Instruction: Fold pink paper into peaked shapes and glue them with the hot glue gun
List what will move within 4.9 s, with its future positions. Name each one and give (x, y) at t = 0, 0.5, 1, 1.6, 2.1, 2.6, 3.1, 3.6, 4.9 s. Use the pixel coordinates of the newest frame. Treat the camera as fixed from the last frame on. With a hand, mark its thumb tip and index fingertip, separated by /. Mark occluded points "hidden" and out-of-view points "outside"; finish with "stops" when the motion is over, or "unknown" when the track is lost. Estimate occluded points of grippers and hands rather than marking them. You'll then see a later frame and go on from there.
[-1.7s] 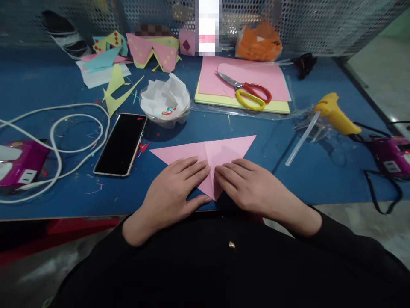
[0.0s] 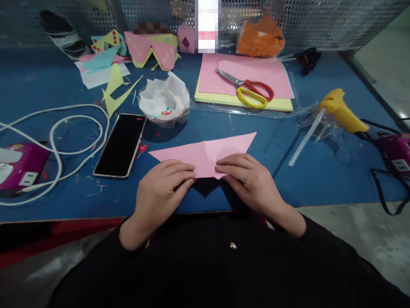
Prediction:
folded pink paper triangle: (206, 157) (205, 155) (205, 155) (205, 156) (206, 156) (205, 157) (207, 155) (207, 156) (222, 132)
left hand: (194, 177)/(197, 174) (193, 167)/(191, 177) (193, 167)/(189, 178) (192, 168)/(187, 179) (193, 169)/(188, 177) (193, 168)/(189, 173) (206, 188)/(215, 169) (208, 195)/(215, 170) (214, 114)/(211, 109)
right hand: (223, 173)/(214, 170) (222, 161)/(223, 169) (220, 163)/(227, 169) (218, 162)/(226, 168) (218, 162)/(225, 163) (219, 160)/(225, 162) (229, 160)/(230, 160) (213, 198)/(212, 168) (273, 146)/(245, 133)

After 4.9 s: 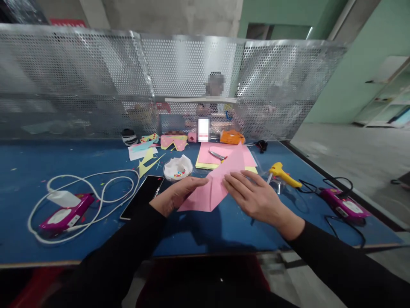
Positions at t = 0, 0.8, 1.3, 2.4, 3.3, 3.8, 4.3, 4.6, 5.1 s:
folded pink paper triangle: (212, 186) (209, 175) (205, 173) (190, 164) (199, 171) stops
scissors with red and yellow handles: (222, 158) (229, 161) (232, 155) (236, 186) (233, 190) stops
left hand: (208, 177)/(207, 174) (208, 181)/(204, 184) (205, 177)/(203, 179) (191, 165)/(187, 167) (199, 171)/(198, 171) stops
right hand: (234, 192)/(221, 186) (226, 166)/(227, 161) (224, 154)/(226, 154) (229, 195)/(223, 186) (226, 196)/(220, 193) stops

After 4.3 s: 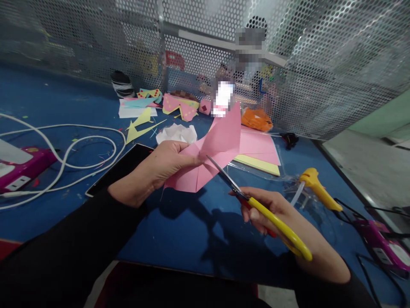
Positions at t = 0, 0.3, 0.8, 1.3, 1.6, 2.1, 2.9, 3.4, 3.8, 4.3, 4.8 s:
left hand: (211, 162)/(206, 157) (213, 162)/(206, 157) (210, 162)/(205, 154) (208, 150)/(202, 156) (205, 151)/(202, 157) (204, 152)/(202, 156) (204, 152)/(202, 156) (204, 155)/(201, 156) (209, 160)/(202, 161) stops
right hand: (243, 214)/(228, 198) (242, 212)/(229, 200) (240, 211)/(227, 195) (239, 210)/(226, 195) (238, 211)/(225, 195) (237, 211)/(224, 201) (237, 213)/(223, 197) (249, 221)/(225, 198) (245, 221)/(225, 202) (236, 209)/(225, 203) (235, 212)/(225, 203)

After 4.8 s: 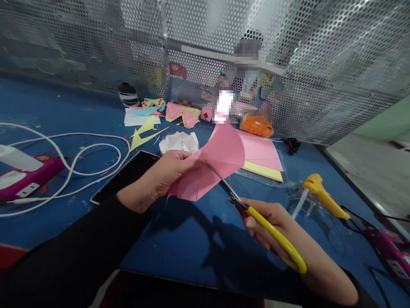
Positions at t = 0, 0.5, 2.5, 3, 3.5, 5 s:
folded pink paper triangle: (206, 167) (205, 166) (182, 175) (203, 197) (208, 204) (211, 202)
scissors with red and yellow handles: (253, 212) (252, 213) (240, 149) (245, 150) stops
left hand: (211, 166)/(205, 165) (206, 162)/(204, 164) (194, 162)/(190, 167) (213, 188)/(205, 192) (208, 199)/(200, 206) (210, 207)/(212, 207)
right hand: (238, 219)/(227, 211) (238, 221)/(235, 222) (237, 148)/(238, 141) (252, 214)/(254, 196) (218, 218)/(217, 216) (223, 212)/(220, 212)

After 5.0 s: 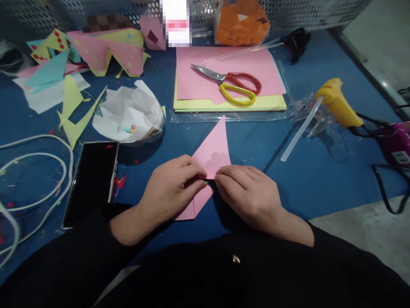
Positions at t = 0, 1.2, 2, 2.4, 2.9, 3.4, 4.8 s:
left hand: (203, 179)/(206, 178) (198, 171)/(198, 178) (210, 188)/(210, 175) (214, 201)/(208, 180) (207, 198)/(209, 176) (217, 201)/(204, 176) (211, 199)/(203, 176)
right hand: (219, 182)/(216, 180) (219, 170)/(224, 175) (219, 169)/(226, 174) (230, 169)/(230, 166) (213, 209)/(211, 179) (218, 211)/(221, 177) (204, 243)/(209, 177)

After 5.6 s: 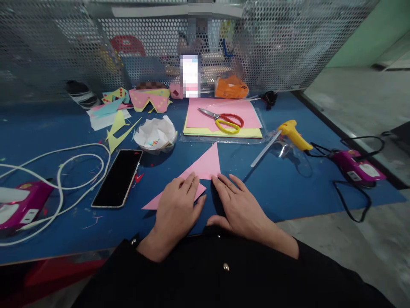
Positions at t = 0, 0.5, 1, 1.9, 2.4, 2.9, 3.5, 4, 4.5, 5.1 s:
folded pink paper triangle: (194, 175) (194, 177) (192, 178) (205, 182) (203, 185) (203, 181) stops
left hand: (203, 194)/(200, 177) (195, 193)/(199, 188) (185, 189)/(190, 186) (193, 191)/(195, 191) (193, 197)/(196, 195) (190, 189)/(191, 191) (183, 188)/(185, 187) (185, 186)/(184, 189) (174, 186)/(178, 183) (184, 185)/(184, 186)
right hand: (204, 219)/(212, 179) (214, 186)/(207, 177) (217, 187)/(209, 181) (216, 206)/(212, 201) (211, 203)/(209, 203) (208, 187)/(203, 189) stops

